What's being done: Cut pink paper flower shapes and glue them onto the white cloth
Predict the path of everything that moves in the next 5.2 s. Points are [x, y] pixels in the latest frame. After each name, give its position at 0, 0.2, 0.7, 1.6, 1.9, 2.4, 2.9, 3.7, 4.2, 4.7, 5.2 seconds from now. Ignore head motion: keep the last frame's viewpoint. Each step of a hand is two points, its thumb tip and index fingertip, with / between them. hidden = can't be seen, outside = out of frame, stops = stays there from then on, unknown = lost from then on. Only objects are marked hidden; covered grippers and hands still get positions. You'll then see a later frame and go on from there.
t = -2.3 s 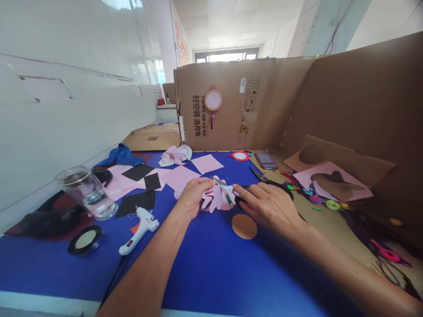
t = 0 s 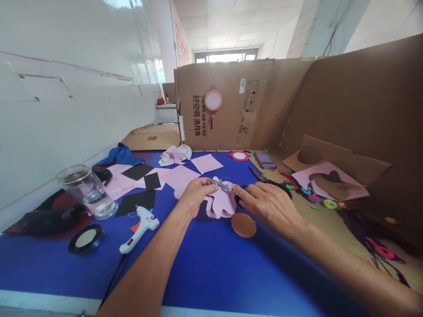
small black-handled scissors: [231, 189] [233, 186] [252, 196] hidden hidden hidden [252, 201] [252, 201] [252, 201] hidden hidden
pink paper flower cutout: [220, 202] [217, 200] [217, 201] [222, 238] [222, 238] [222, 238] [221, 241] [217, 239] [210, 238] [231, 198] [231, 202]
pink paper outline offcut: [212, 195] [213, 192] [215, 192] [224, 200] [224, 202] [220, 193] [210, 181] [210, 182] [207, 183] [204, 198] hidden
left hand: [222, 189]/[219, 188] [221, 189]/[217, 187] [221, 188]/[218, 187] [222, 188]/[222, 186] [228, 190]/[223, 192] [217, 179]/[209, 185] [205, 174]/[202, 178] [205, 174]/[202, 177] [204, 174]/[199, 177] [199, 179]/[195, 171] [233, 193]/[224, 198]
right hand: [243, 196]/[234, 188] [245, 194]/[238, 184] [258, 203]/[259, 203] [231, 191]/[231, 196] [229, 196]/[231, 202] [239, 192]/[239, 191] [243, 250]/[223, 245] [234, 263]/[218, 248] [221, 248]/[217, 252] [236, 191]/[237, 194] [231, 197]/[234, 198]

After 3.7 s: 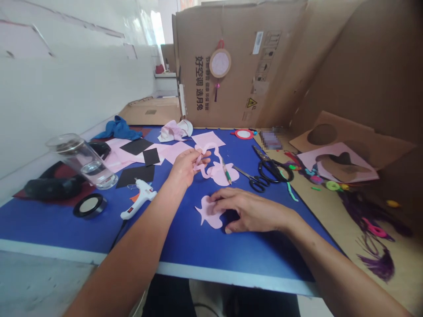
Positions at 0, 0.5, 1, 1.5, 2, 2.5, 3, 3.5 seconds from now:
pink paper flower cutout: [211, 211] [205, 210] [229, 174] [228, 178] [230, 178] [232, 176] [229, 176] [232, 185]
pink paper outline offcut: [208, 158] [205, 159] [202, 175] hidden hidden hidden hidden [211, 179]
left hand: [204, 149]/[200, 153] [202, 150]/[197, 153] [197, 155]/[194, 147] [231, 170]/[221, 174] [233, 174]/[224, 177] [225, 166]/[219, 171] [223, 165]/[219, 170] [210, 150]/[207, 142]
right hand: [226, 231]/[212, 219] [215, 219]/[211, 222] [235, 167]/[236, 171] [229, 173]/[232, 175] [231, 172]/[235, 175] [235, 168]/[239, 171] [234, 170]/[238, 172] [231, 177]/[235, 179]

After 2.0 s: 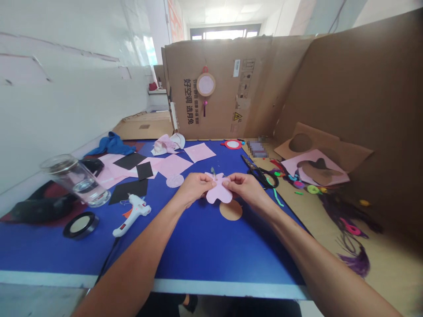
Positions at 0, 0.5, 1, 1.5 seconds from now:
left hand: [222, 185]/[214, 188] [215, 177]/[210, 182] [213, 177]/[210, 181] [198, 165]/[196, 157]

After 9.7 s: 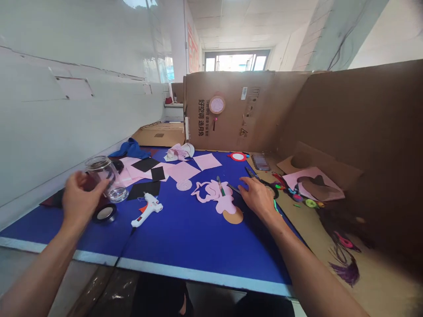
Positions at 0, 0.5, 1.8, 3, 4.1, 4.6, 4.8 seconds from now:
pink paper flower cutout: [225, 204] [224, 204] [235, 186] [230, 218] stops
pink paper outline offcut: [201, 191] [215, 188] [213, 190] [203, 192] [204, 185] [213, 187] [214, 189]
right hand: [241, 186]/[239, 180] [223, 203]/[227, 194] [231, 183]/[235, 182] [226, 196]/[227, 193] [203, 188]/[202, 181] [218, 178]/[214, 172] [219, 176]/[216, 172]

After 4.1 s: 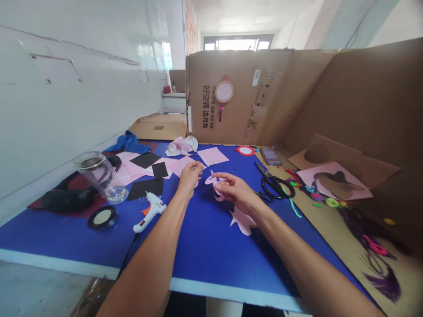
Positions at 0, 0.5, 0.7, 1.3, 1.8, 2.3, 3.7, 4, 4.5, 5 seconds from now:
pink paper outline offcut: [213, 183] [225, 186] [226, 188] [231, 187] [240, 185] [240, 187] [240, 188] [239, 190] [241, 191] [238, 188]
left hand: [203, 164]/[203, 166] [217, 167]/[220, 170] [220, 172]/[217, 173] [228, 172]/[221, 172] [240, 171]/[232, 178] [240, 176]/[233, 182] [242, 178]/[235, 184] [246, 179]/[238, 186] [240, 178]/[234, 182] [236, 175]/[228, 181]
right hand: [214, 187]/[210, 178] [232, 176]/[226, 168] [233, 174]/[227, 168] [238, 176]/[238, 180] [246, 172]/[246, 181] [244, 173]/[244, 182] [244, 174]/[245, 184] [244, 174]/[244, 185] [243, 178]/[246, 189] [250, 170]/[244, 184]

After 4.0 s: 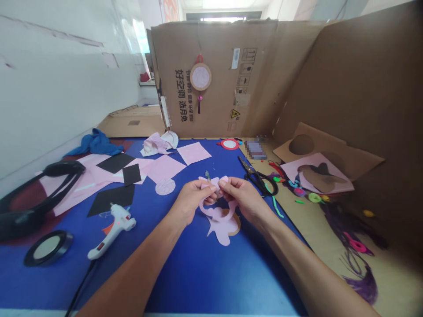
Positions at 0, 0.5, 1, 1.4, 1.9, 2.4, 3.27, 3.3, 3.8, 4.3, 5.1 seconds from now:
left hand: [221, 186]/[214, 192] [216, 184]/[212, 187] [212, 180]/[204, 186] [212, 179]/[205, 185] [217, 185]/[213, 188] [220, 188]/[214, 192] [222, 188]/[212, 193] [222, 188]/[212, 193] [222, 184]/[215, 194] [220, 184]/[210, 192] [212, 178]/[204, 186]
right hand: [219, 180]/[222, 191] [219, 184]/[224, 194] [226, 175]/[221, 190] [220, 184]/[225, 191] [218, 188]/[226, 195] [218, 187]/[222, 194] [220, 183]/[222, 196] [221, 182]/[222, 196] [217, 188]/[225, 196] [217, 188]/[225, 195] [219, 186]/[224, 193]

